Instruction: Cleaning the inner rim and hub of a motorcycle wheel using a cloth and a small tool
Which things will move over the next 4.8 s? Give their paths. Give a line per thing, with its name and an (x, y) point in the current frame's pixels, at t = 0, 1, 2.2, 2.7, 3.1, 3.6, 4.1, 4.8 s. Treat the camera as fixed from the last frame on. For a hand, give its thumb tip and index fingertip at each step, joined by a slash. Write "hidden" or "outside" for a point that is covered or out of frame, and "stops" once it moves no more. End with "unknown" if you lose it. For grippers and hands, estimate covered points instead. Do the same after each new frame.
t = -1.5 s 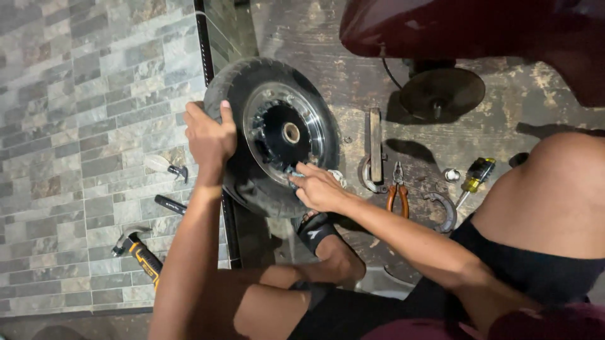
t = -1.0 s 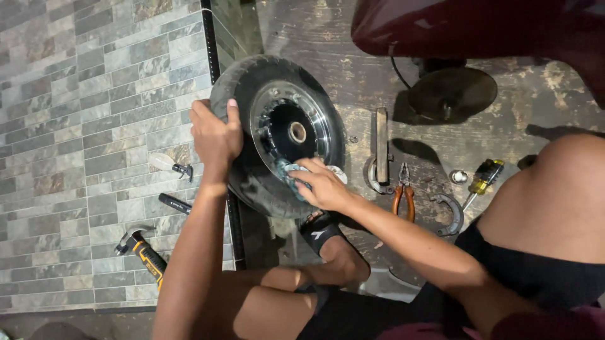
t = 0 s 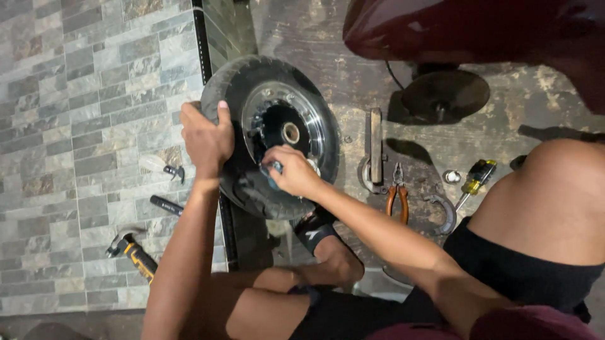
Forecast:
blue and white cloth rag: (278, 170) (280, 170) (285, 176) (294, 164) (288, 168) (289, 152) (263, 114) (262, 122)
left hand: (223, 103)/(200, 104) (223, 105)/(199, 106) (247, 110)/(213, 85) (246, 109)/(212, 87) (245, 111)/(210, 89) (241, 112)/(207, 96) (236, 110)/(205, 101) (238, 112)/(207, 101)
right hand: (270, 171)/(267, 167) (280, 179)/(275, 172) (287, 178)/(285, 173) (269, 167)/(264, 165) (276, 182)/(261, 171) (290, 141)/(289, 129) (261, 128)/(260, 118) (263, 129)/(265, 123)

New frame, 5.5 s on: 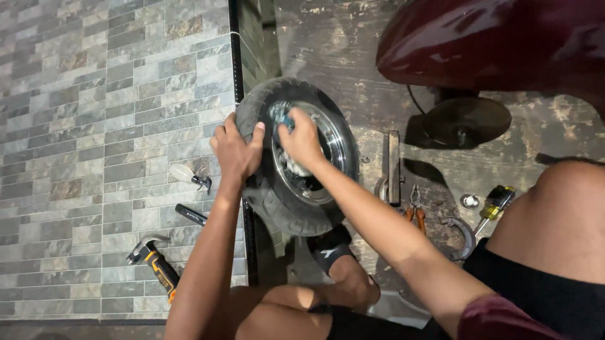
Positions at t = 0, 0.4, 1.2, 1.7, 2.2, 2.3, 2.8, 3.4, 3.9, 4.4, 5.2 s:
blue and white cloth rag: (283, 121) (284, 130) (296, 116) (335, 133) (323, 118) (334, 127) (317, 109) (307, 104) (317, 105) (313, 109) (347, 139)
right hand: (280, 129)/(286, 123) (282, 141)/(288, 138) (293, 119)/(297, 115) (337, 121)/(344, 107) (334, 125)/(333, 119) (345, 128)/(346, 119) (314, 118)/(316, 116) (309, 117)/(305, 112) (315, 120)/(308, 116) (314, 129)/(302, 118) (358, 134)/(355, 129)

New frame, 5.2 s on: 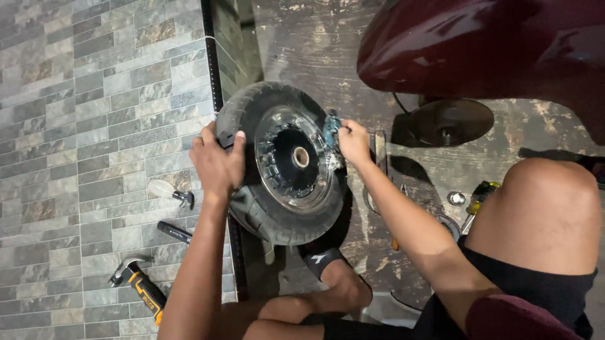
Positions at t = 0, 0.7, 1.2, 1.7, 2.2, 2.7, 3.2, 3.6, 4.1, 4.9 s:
blue and white cloth rag: (332, 136) (319, 106) (320, 105) (324, 126) (307, 123) (309, 123) (313, 120) (315, 122) (317, 128) (315, 130)
right hand: (343, 130)/(339, 125) (302, 128)/(300, 117) (299, 121)/(296, 116) (321, 117)/(324, 105) (310, 132)/(307, 124) (312, 138)/(302, 128) (315, 140)/(306, 128) (318, 134)/(310, 124) (323, 136)/(316, 127) (314, 135)/(313, 130)

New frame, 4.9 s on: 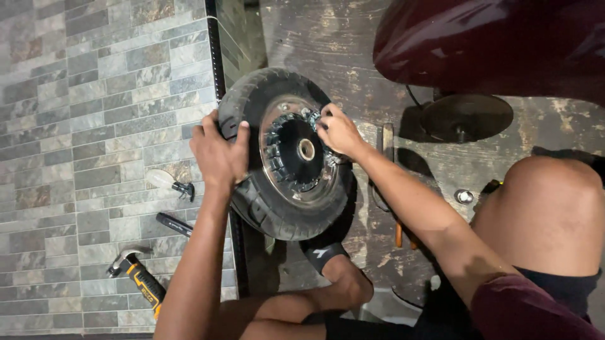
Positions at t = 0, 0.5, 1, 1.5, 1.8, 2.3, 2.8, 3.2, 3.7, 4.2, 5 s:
blue and white cloth rag: (320, 126) (320, 126) (330, 155) (336, 150) (318, 125) (334, 130) (339, 161) (337, 135) (338, 138) (341, 145) (336, 176)
right hand: (319, 131)/(318, 126) (316, 124)/(319, 124) (320, 125)/(322, 125) (347, 134)/(347, 133) (323, 121)/(321, 116) (330, 142)/(324, 128) (336, 180)/(330, 168) (339, 158)/(327, 138) (335, 158)/(333, 156) (340, 162)/(338, 161) (335, 181)/(334, 167)

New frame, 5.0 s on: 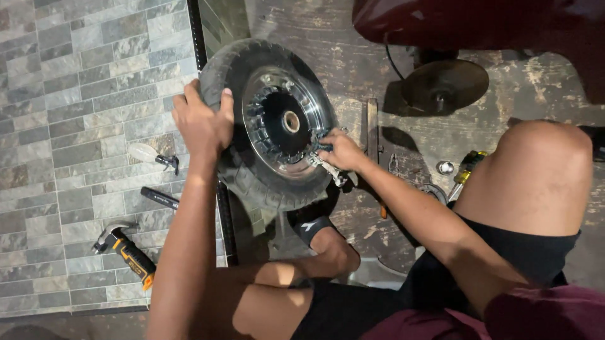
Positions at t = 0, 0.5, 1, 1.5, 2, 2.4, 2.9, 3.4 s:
blue and white cloth rag: (322, 153) (316, 150) (320, 153) (319, 157) (319, 155) (319, 160) (318, 158) (351, 131)
right hand: (321, 158)/(320, 145) (320, 158)/(324, 156) (323, 167)/(315, 157) (325, 160)/(323, 155) (321, 164)/(324, 163) (322, 167)/(325, 162) (320, 170)/(323, 166) (358, 125)/(357, 119)

